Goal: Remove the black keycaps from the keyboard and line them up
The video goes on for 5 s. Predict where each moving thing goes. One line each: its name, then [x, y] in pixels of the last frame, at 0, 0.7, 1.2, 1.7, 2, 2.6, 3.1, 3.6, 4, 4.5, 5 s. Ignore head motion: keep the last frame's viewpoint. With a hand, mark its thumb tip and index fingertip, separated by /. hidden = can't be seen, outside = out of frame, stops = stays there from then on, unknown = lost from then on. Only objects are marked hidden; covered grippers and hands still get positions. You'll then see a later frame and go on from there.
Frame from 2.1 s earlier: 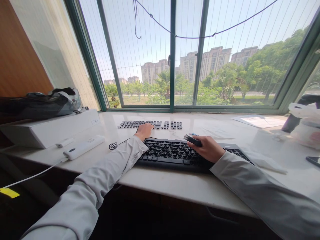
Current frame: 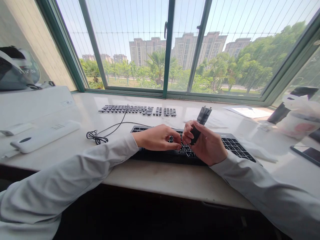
black keycap puller: [200, 124] [195, 124] [196, 122] [196, 125] [199, 129] [202, 136] [224, 108] [186, 125] [187, 125] [190, 124] [186, 126]
small black keycap: [182, 153] [182, 153] hidden hidden hidden hidden hidden [175, 125] [177, 126] [164, 113] [137, 114]
left hand: [180, 148]/[179, 150] [178, 149]/[178, 149] [178, 151]/[176, 152] [185, 160]/[180, 151] [185, 160]/[182, 155] [184, 159]/[183, 153] [183, 139]/[182, 136] [175, 124]/[175, 122] [178, 126]/[177, 125] [164, 117]/[162, 113] [137, 115]/[137, 114]
right hand: [191, 120]/[194, 133] [180, 125]/[188, 134] [181, 124]/[191, 138] [179, 129]/[188, 142] [181, 131]/[189, 144] [181, 135]/[188, 151] [202, 110]/[211, 124] [180, 127]/[182, 129] [180, 127]/[183, 132] [182, 126]/[180, 129] [183, 129]/[181, 130]

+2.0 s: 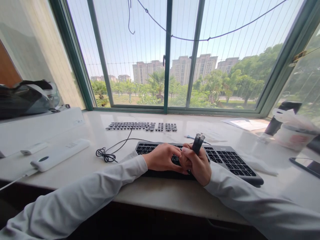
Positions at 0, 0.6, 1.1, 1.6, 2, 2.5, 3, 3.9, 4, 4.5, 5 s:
black keycap puller: [197, 145] [200, 152] [215, 127] [186, 140] [187, 141] [189, 140] [187, 142] stops
small black keycap: hidden hidden hidden [176, 141] [178, 142] [166, 129] [140, 130] hidden hidden hidden hidden
left hand: [188, 175]/[184, 170] [187, 174]/[185, 168] [184, 154]/[183, 151] [176, 140]/[176, 138] [179, 142]/[178, 141] [165, 133]/[164, 129] [140, 131]/[141, 130] stops
right hand: [181, 147]/[190, 159] [182, 151]/[189, 166] [197, 129]/[207, 140] [181, 142]/[183, 145] [180, 143]/[184, 147] [183, 141]/[182, 144] [184, 144]/[182, 146] [182, 145]/[182, 147] stops

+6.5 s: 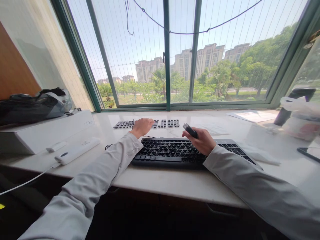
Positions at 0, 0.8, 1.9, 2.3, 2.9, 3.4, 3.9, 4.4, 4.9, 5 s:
black keycap puller: [190, 131] [187, 132] [183, 133] [178, 132] [188, 132] [184, 132] [182, 132] [178, 133] [180, 136] [180, 138]
left hand: [153, 124]/[154, 124] [179, 156]/[180, 156] [171, 156]/[170, 157] [168, 154]/[166, 155] [174, 153]/[171, 154] [172, 155]/[171, 156] [171, 155]/[170, 156] [170, 159]/[168, 159] [169, 168]/[172, 157] [170, 167]/[171, 157]
right hand: [183, 133]/[184, 138] [176, 133]/[179, 140] [172, 136]/[176, 144] [168, 135]/[172, 143] [177, 131]/[182, 139] [171, 134]/[175, 141] [170, 133]/[175, 140] [168, 136]/[171, 141] [170, 137]/[175, 148] [169, 139]/[173, 150]

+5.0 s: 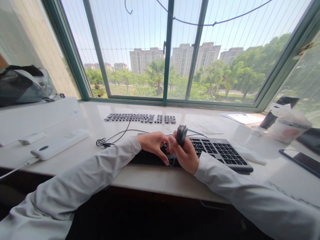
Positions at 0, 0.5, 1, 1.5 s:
black keycap puller: [181, 137] [182, 143] [182, 142] [187, 131]
right hand: [170, 137]/[173, 149] [169, 142]/[171, 151] [167, 144]/[171, 151] [176, 130]/[179, 143]

